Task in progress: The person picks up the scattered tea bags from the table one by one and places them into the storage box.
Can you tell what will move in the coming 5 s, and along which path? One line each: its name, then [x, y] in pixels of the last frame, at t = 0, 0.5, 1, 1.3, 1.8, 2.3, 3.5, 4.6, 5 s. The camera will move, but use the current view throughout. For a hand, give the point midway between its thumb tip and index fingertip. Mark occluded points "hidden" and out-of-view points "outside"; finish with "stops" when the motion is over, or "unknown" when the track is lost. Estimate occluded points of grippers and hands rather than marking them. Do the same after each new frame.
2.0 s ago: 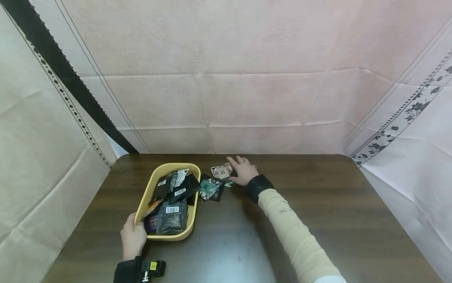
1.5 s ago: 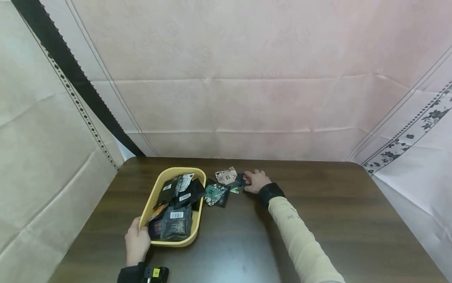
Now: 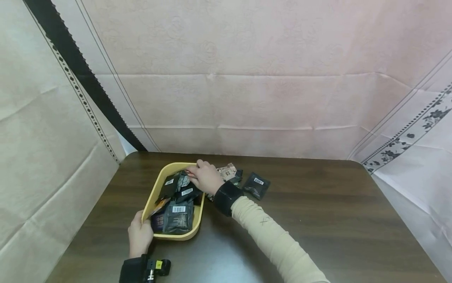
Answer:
red patterned tea bag: [190, 173] [173, 179] [173, 179] [173, 179] [173, 179] [173, 179] hidden hidden hidden
black tea bag with barcode: [256, 186] [256, 186] [256, 186] [256, 186] [254, 185] [254, 189] [180, 176] [178, 183] [178, 183]
right hand: [185, 173] [173, 178] [207, 171] [231, 171] [248, 187] [250, 191] [179, 179] [214, 173] [208, 185]

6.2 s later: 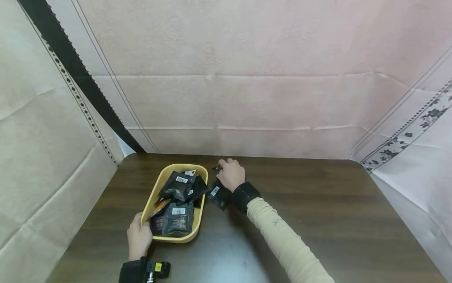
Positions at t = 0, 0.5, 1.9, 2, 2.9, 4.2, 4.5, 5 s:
teal floral tea bag: [218, 169] [185, 185] [183, 215] stops
beige patterned tea bag: [224, 175] [224, 175] [224, 175] [224, 175] [223, 170] [170, 185] [173, 182] [173, 182]
right hand: [219, 166] [186, 181] [208, 174] [215, 173] [226, 174] [165, 184] [171, 183] [209, 180]

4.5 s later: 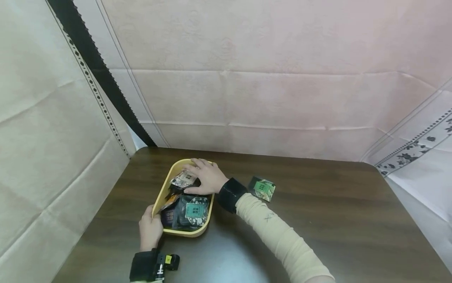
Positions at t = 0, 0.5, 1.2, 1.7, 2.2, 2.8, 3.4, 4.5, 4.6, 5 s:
green and black tea bag: [262, 189] [262, 189] [258, 189] [258, 191] [234, 176] [181, 182] [192, 186] stops
black tea bag with barcode: [231, 193] [231, 193] [231, 193] [231, 193] [231, 193] [231, 193] [231, 193] [221, 190] stops
right hand: [183, 178] [220, 177] [252, 189] [256, 192] [231, 177] [176, 180] [202, 164] [221, 192] [223, 192] [228, 193]

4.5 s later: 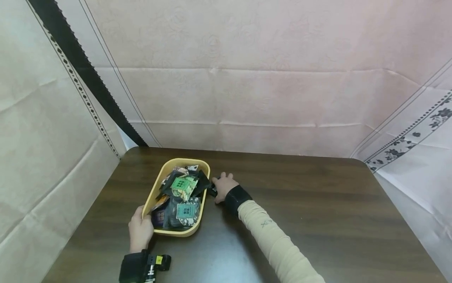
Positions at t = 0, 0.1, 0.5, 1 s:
black tea bag with barcode: [213, 189] [213, 190] [215, 192] [213, 169]
right hand: [213, 191] [215, 191] [220, 191] [209, 173]

